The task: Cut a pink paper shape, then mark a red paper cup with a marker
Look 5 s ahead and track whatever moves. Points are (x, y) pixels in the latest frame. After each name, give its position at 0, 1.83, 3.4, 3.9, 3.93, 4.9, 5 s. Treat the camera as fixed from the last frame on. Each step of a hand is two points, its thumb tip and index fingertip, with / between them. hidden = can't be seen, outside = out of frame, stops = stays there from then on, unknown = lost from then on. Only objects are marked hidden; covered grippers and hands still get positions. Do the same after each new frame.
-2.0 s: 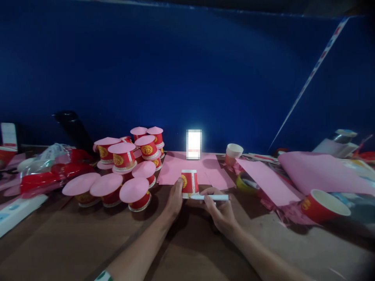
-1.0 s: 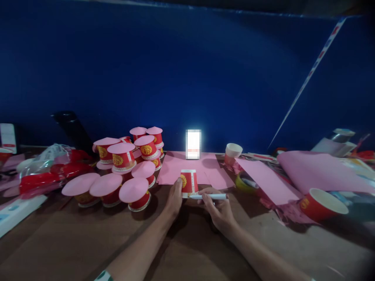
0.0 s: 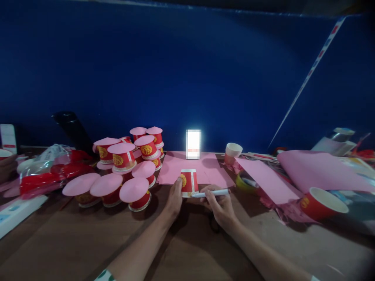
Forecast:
left hand: (181, 176)/(188, 186) (181, 178)/(189, 180) stops

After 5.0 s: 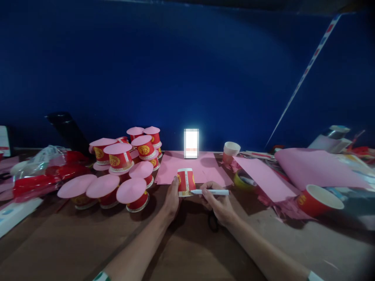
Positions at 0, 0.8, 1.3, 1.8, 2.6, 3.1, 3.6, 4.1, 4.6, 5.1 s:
white marker: (210, 192) (210, 193) (209, 193) (211, 193) (209, 196) (211, 198) (211, 198) (209, 200) (208, 200) (214, 193)
right hand: (203, 189)/(202, 192) (203, 189)/(203, 194) (203, 191)/(201, 193) (204, 190)/(204, 194) (201, 193)/(201, 197) (203, 195)/(202, 198) (203, 195)/(201, 198) (201, 196)/(200, 200) (200, 197)/(198, 199) (207, 190)/(205, 186)

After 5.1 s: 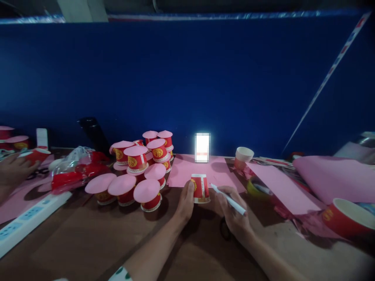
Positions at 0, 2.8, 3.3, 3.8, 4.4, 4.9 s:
white marker: (228, 199) (222, 209) stops
right hand: (220, 195)/(218, 192) (214, 203)/(209, 199) (214, 203)/(209, 200) stops

